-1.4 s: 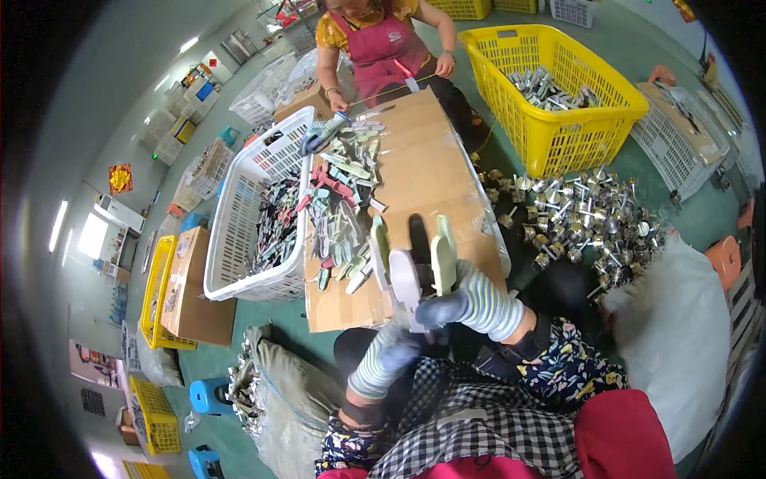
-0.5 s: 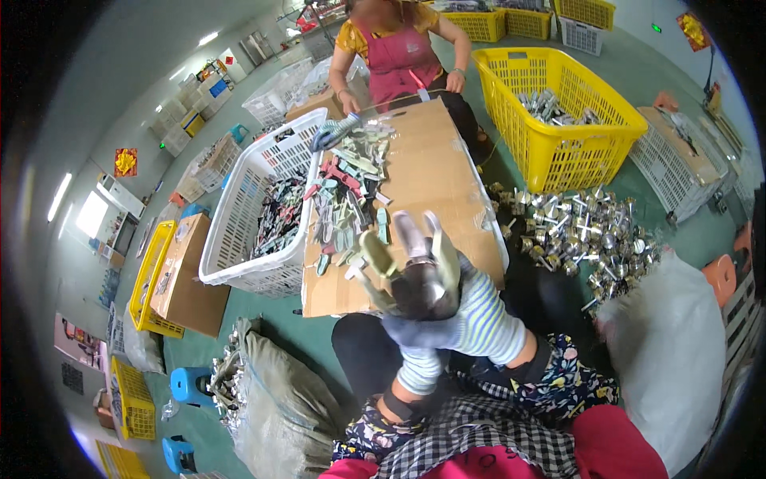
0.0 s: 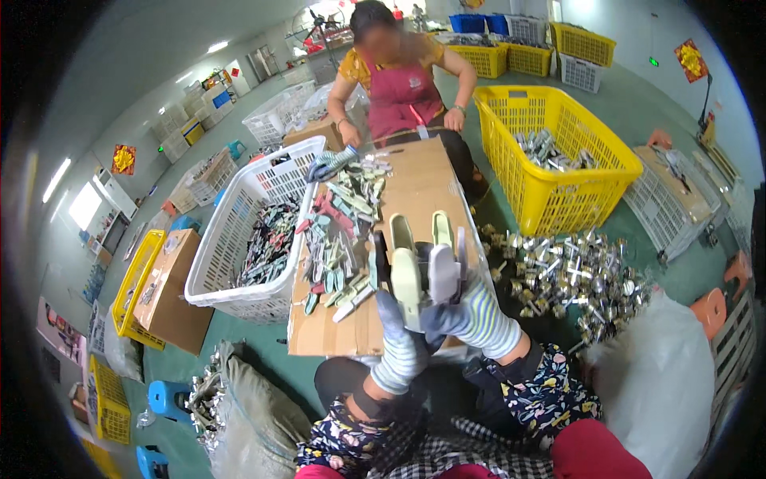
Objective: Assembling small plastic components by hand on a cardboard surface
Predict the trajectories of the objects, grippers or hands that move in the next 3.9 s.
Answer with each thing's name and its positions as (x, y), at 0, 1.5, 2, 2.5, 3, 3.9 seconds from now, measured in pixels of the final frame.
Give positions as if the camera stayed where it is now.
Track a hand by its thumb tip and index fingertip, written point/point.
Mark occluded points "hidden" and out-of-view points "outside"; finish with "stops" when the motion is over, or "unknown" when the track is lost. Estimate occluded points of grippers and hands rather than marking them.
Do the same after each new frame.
metal holder with pastel plastic clip pieces: (421, 271) (410, 269) (413, 264) (437, 266) (421, 248) (515, 204)
left hand: (374, 291)/(432, 270) (398, 270)/(386, 249) (393, 265)/(387, 242) (379, 268)/(430, 255) (388, 277)/(424, 263) (438, 275)/(456, 298)
right hand: (423, 317)/(427, 231) (396, 298)/(411, 259) (408, 278)/(418, 252) (435, 298)/(427, 267) (406, 270)/(410, 252) (529, 197)/(507, 203)

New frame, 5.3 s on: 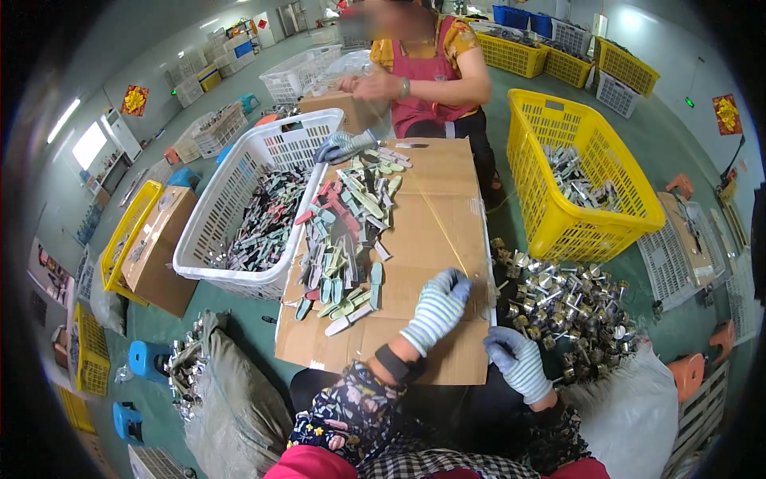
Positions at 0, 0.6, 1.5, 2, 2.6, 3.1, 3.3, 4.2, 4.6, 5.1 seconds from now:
yellow string: (427, 204) (423, 220) (431, 246) (420, 243) (395, 215) (384, 211) (383, 216) (381, 217) (378, 211) (387, 201)
left hand: (467, 281)/(464, 285) (453, 328)/(450, 332) (448, 329)/(448, 332) (452, 333)/(451, 335) (456, 337)/(455, 336) stops
right hand: (490, 349)/(491, 334) (490, 350)/(493, 335) (489, 351)/(493, 335) (491, 350)/(494, 337) (502, 351)/(504, 341) (504, 345)/(502, 336) (503, 345)/(501, 336) (503, 343)/(503, 335) stops

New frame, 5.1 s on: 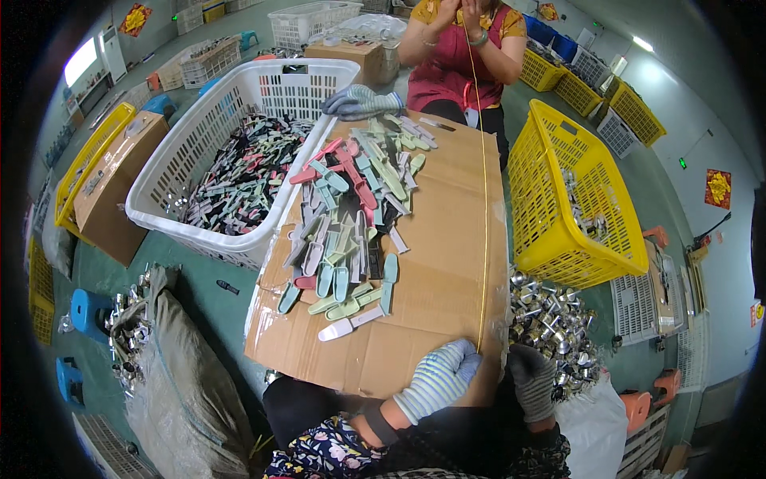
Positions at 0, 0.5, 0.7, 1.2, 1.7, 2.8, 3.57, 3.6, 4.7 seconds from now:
yellow string: (486, 198) (494, 204) (495, 205) (500, 199) (495, 213) (486, 213) (497, 209) (499, 210) (491, 204)
left hand: (476, 359)/(471, 358) (476, 358)/(469, 358) (475, 359)/(469, 358) (481, 366)/(471, 365) (478, 371)/(470, 369) (477, 363)/(469, 363) (476, 372)/(470, 369) (476, 372)/(470, 368) (478, 391)/(471, 386)
right hand: (513, 361)/(513, 350) (514, 358)/(513, 349) (514, 359)/(513, 350) (514, 358)/(512, 349) (511, 362)/(510, 352) (515, 358)/(514, 348) (512, 358)/(511, 349) (513, 358)/(511, 349) (488, 74)/(480, 78)

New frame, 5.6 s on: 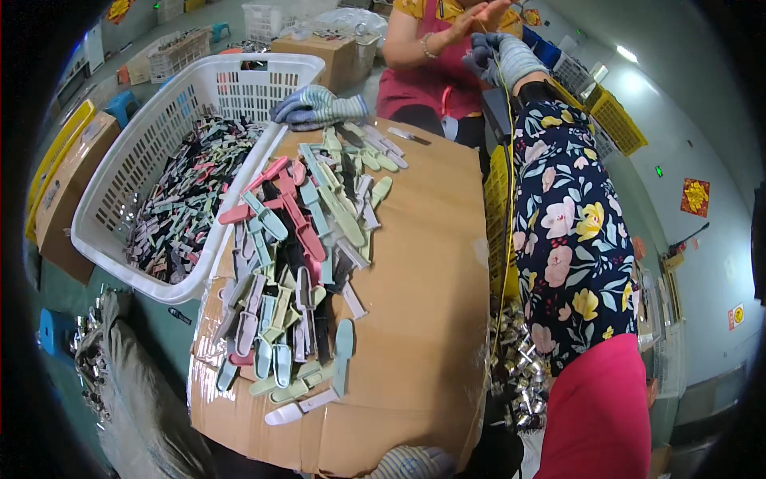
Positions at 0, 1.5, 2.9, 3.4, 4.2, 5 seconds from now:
yellow string: (506, 245) (435, 390) (464, 312) (455, 311) (446, 321) (458, 305)
left hand: (454, 476)/(445, 469) outside (414, 438)/(403, 437) (406, 440)/(396, 441) (399, 426)/(392, 426) (409, 380)/(397, 382)
right hand: (488, 30)/(470, 34) (444, 464)/(422, 444) (485, 468)/(480, 448) (482, 470)/(479, 449) (527, 465)/(530, 447) (523, 375)/(523, 353)

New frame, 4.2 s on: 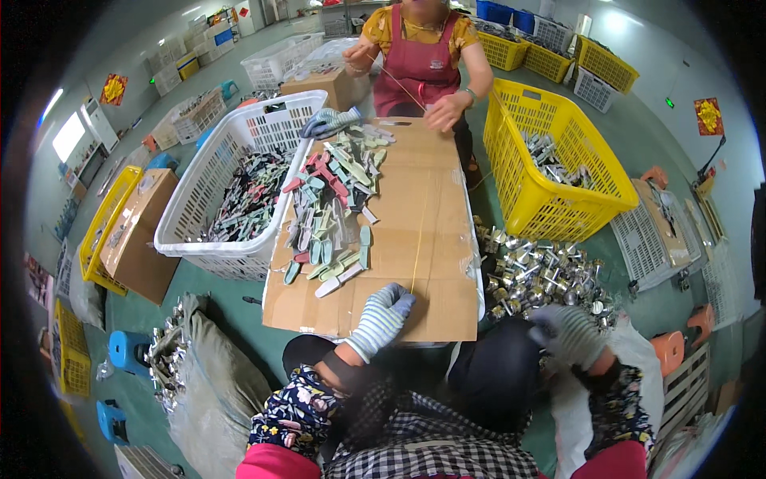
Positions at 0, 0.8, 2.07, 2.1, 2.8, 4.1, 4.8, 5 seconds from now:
yellow string: (423, 210) (410, 182) (395, 166) (395, 166) (425, 178) (430, 162) (438, 167) (442, 167)
left hand: (411, 297)/(408, 303) (394, 233)/(391, 241) (409, 210)/(410, 221) (410, 210)/(410, 222) (417, 214)/(426, 218) (411, 189)/(421, 193) (433, 194)/(441, 207) (440, 195)/(447, 205)
right hand: (533, 334)/(535, 318) (455, 207)/(455, 197) (391, 197)/(385, 180) (393, 198)/(386, 181) (428, 218)/(430, 214) (428, 201)/(426, 200) (436, 210)/(438, 205) (443, 210)/(444, 205)

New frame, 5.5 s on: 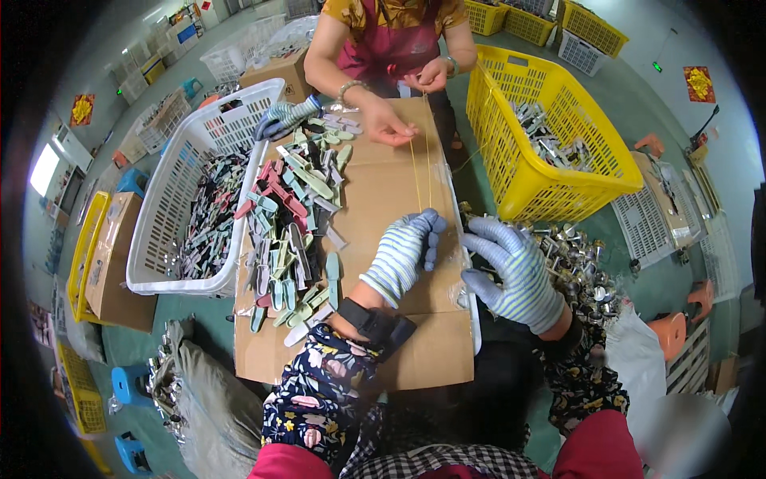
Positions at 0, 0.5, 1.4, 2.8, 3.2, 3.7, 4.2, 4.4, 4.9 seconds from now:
yellow string: (424, 174) (418, 166) (423, 175) (405, 165) (401, 155) (400, 155) (391, 160) stops
left hand: (429, 211)/(440, 225) (418, 226)/(422, 243) (407, 249)/(410, 265) (405, 237)/(397, 234) (395, 207)/(392, 216) (404, 207)/(412, 214) (395, 217)/(403, 221) (400, 217)/(404, 221) (400, 222)/(402, 226)
right hand: (472, 275)/(472, 238) (483, 367)/(484, 347) (487, 357)/(490, 346) (395, 221)/(393, 230) (402, 217)/(395, 219) (406, 224)/(401, 224) (487, 349)/(485, 342) (488, 365)/(487, 356) (489, 358)/(491, 352)

